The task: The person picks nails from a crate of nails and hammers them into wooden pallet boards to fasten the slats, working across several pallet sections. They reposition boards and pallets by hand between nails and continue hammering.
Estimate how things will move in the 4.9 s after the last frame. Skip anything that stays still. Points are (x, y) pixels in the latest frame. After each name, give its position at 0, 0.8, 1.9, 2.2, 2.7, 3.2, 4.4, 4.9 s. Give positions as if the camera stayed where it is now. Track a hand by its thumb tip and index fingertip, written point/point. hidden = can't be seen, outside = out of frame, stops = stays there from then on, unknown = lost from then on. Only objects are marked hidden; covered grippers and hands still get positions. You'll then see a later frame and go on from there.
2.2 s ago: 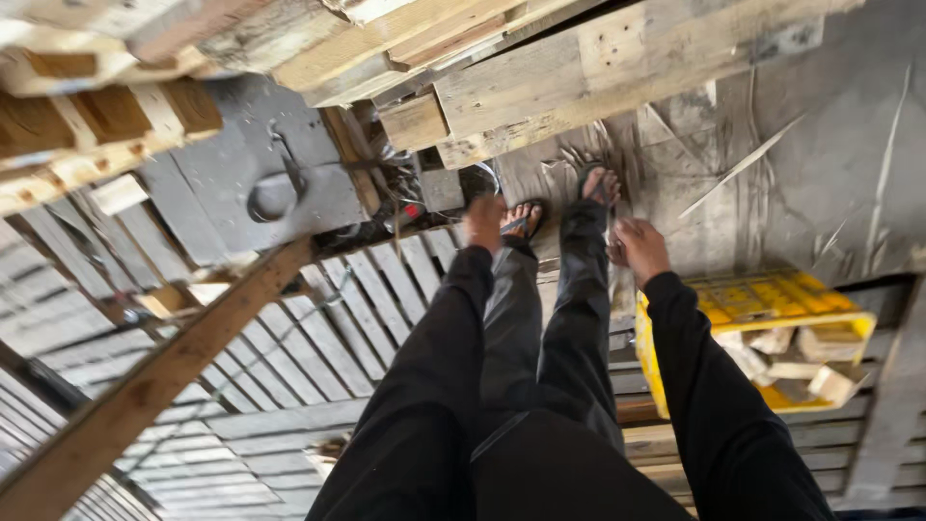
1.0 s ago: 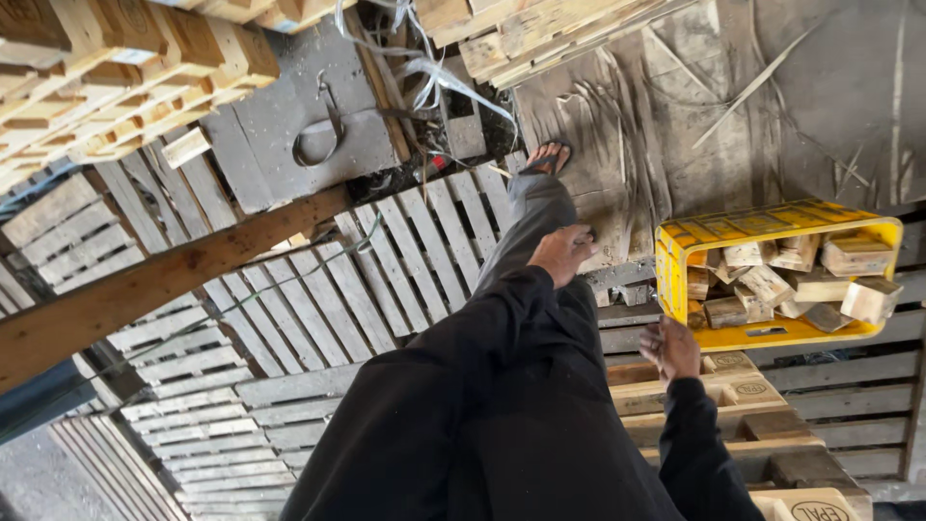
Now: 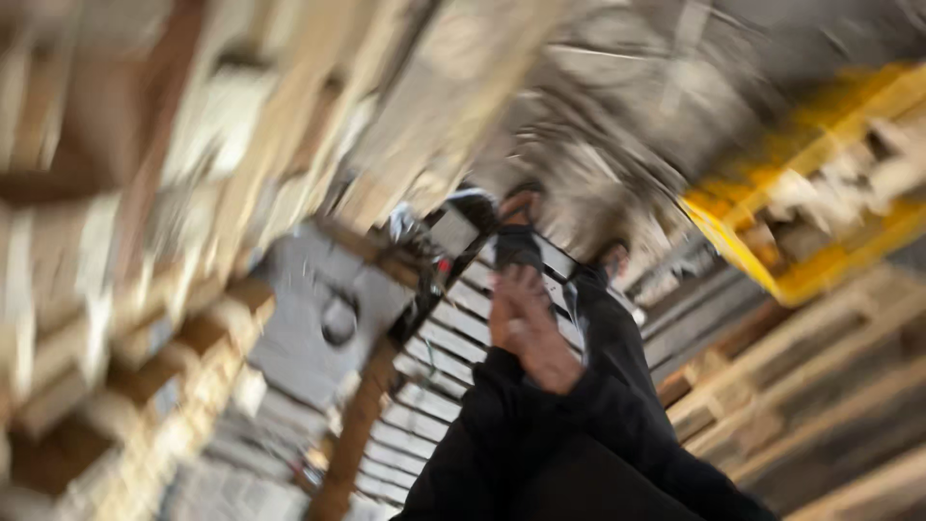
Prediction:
left hand: (500, 285)/(513, 264) outside/(780, 509) outside outside outside outside outside outside
right hand: (514, 323)/(503, 292) outside/(722, 509) outside outside outside unknown

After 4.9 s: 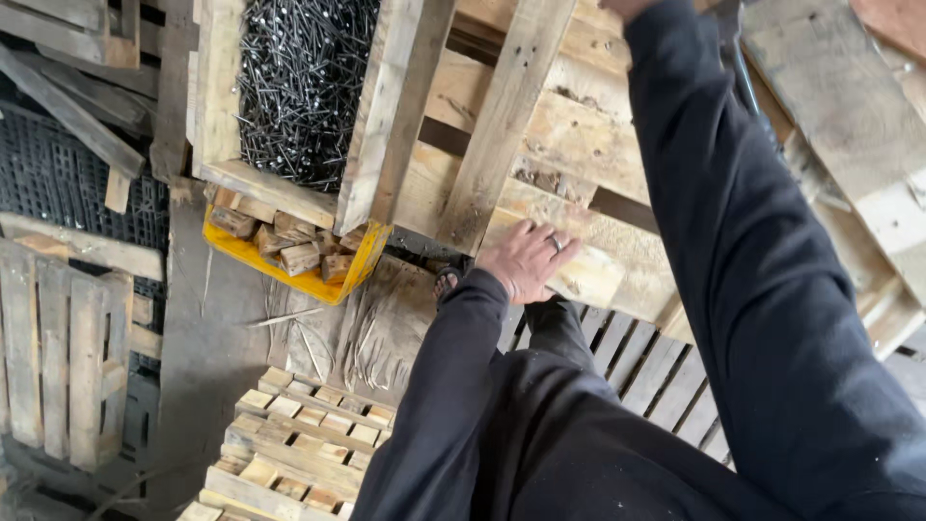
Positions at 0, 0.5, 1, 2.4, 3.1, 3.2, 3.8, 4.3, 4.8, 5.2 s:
weathered grey plank: (842, 130) (842, 130) hidden hidden hidden hidden hidden hidden hidden (849, 217)
long wooden block with knot: (582, 272) (578, 275) (580, 265) (578, 265) (766, 359) (771, 364) (784, 380) (738, 381) (762, 377) (789, 378)
worn wooden block: hidden hidden (680, 320) (649, 316) (661, 330) stops
left hand: (551, 300)/(578, 236) (544, 300)/(571, 244) (560, 299)/(571, 234) (555, 286)/(583, 233) (725, 348)/(768, 312) (734, 362)/(779, 326) (678, 359)/(687, 332) (692, 403)/(741, 343) (712, 383)/(756, 346) (734, 406)/(782, 336)

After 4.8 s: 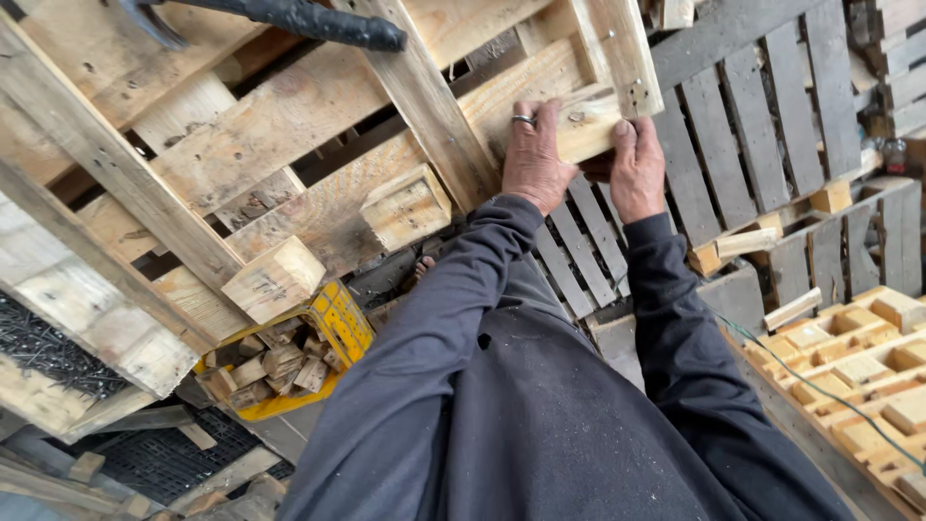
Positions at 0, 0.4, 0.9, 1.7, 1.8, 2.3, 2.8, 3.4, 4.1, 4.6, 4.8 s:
weathered grey plank: hidden outside outside (390, 209) (374, 253) (412, 149) (390, 176) (391, 182) (399, 197) (397, 190) (397, 188)
left hand: (571, 168)/(557, 102) (564, 182)/(513, 90) (254, 162)/(278, 125) (336, 261)/(330, 239) (355, 313)/(353, 293) (381, 230)/(384, 235) (526, 196)/(487, 123) (523, 176)/(513, 75) (523, 183)/(517, 84) (521, 178)/(514, 82) (533, 174)/(513, 71)
right hand: (623, 123)/(614, 127) outside (584, 1)/outside (610, 289)/(631, 259) (621, 287)/(628, 261) (632, 79)/(628, 73) (588, 145)/(584, 74) (567, 146)/(552, 77) (570, 150)/(551, 81) (577, 145)/(557, 81) (565, 144)/(563, 102)

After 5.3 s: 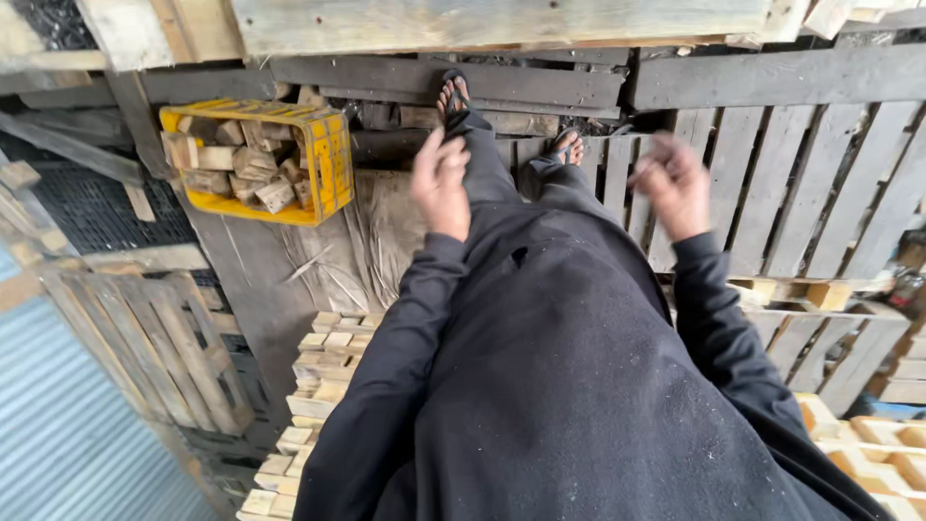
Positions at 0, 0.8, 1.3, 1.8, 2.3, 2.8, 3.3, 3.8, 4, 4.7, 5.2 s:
handful of nails: hidden hidden hidden hidden outside outside outside outside outside outside (594, 128)
left hand: (457, 154)/(444, 132) outside (78, 4)/outside outside outside outside outside outside outside outside (600, 51)/(619, 90)
right hand: (642, 164)/(650, 135) outside outside outside outside outside outside outside outside (443, 3)/outside (600, 123)/(614, 102)

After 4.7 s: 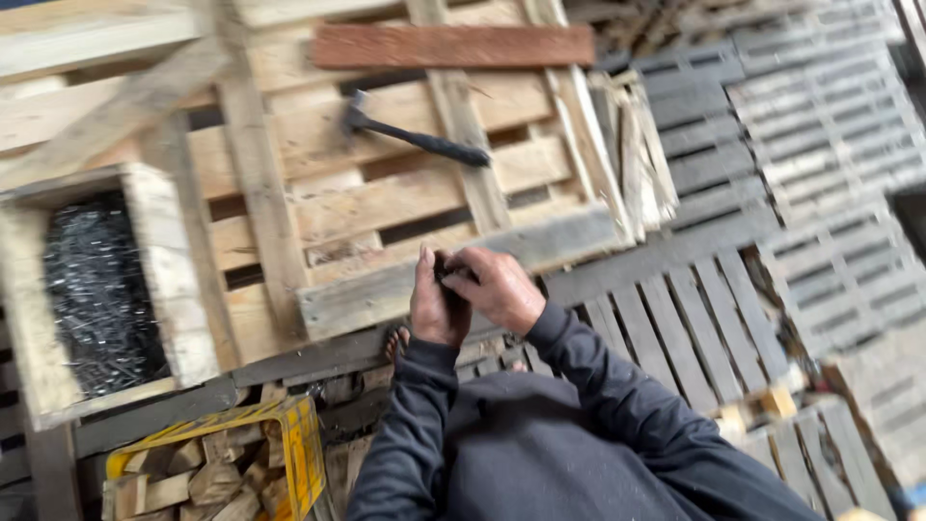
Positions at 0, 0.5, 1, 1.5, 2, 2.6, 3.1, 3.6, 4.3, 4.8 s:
claw hammer with black grip: (412, 139) (412, 139) (412, 139) (405, 152) (414, 161) (598, 326) (620, 353) (571, 321) (596, 338) (636, 344)
handful of nails: (446, 269) (551, 319) (507, 298) (455, 272) (463, 274) (468, 242) (552, 244) (565, 237) (567, 255) hidden
left hand: (419, 251)/(446, 260) (534, 279)/(553, 295) (508, 276)/(513, 288) (469, 265)/(466, 262) (474, 269)/(471, 266) (485, 239)/(475, 236) (569, 246)/(562, 240) (581, 238)/(574, 234) (581, 261)/(581, 252) (583, 270)/(584, 261)
right hand: (451, 278)/(454, 266) (556, 313)/(556, 300) (524, 278)/(523, 278) (445, 177)/(451, 155) (450, 202)/(457, 202) (591, 373)/(591, 374) (608, 392)/(612, 400) (563, 358)/(562, 361) (585, 374)/(581, 382) (609, 377)/(608, 380)

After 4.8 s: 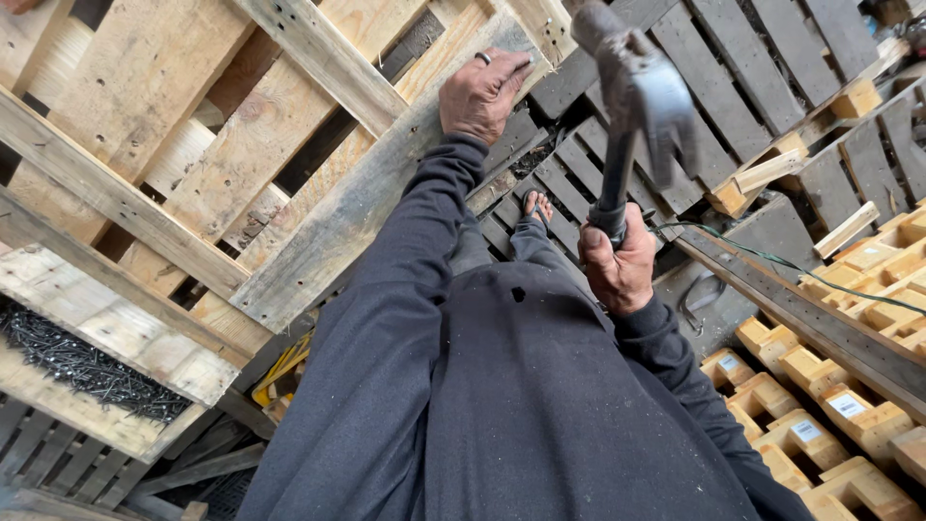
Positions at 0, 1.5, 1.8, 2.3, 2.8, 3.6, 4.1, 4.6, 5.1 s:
claw hammer with black grip: (619, 159) (695, 126) (859, 261) (799, 165) (755, 95) (541, 142) (551, 147) (533, 124) (575, 124)
handful of nails: hidden hidden (442, 89) (439, 77) (445, 77) (436, 108) (436, 67) (460, 60) (422, 50)
left hand: (529, 71)/(527, 57) (499, 110)/(451, 67) (449, 86)/(437, 79) (444, 78)/(440, 66) (447, 77)/(435, 50) (428, 77)/(428, 82) (452, 61)/(453, 59) (495, 53)/(484, 47) (439, 44)/(442, 44)
right hand: (587, 226)/(593, 219) (670, 221)/(652, 203) (782, 234)/(765, 200) outside (683, 202)/(671, 179) (554, 180)/(562, 196) (558, 189)/(562, 204) (554, 190)/(562, 195) (573, 192)/(575, 188)

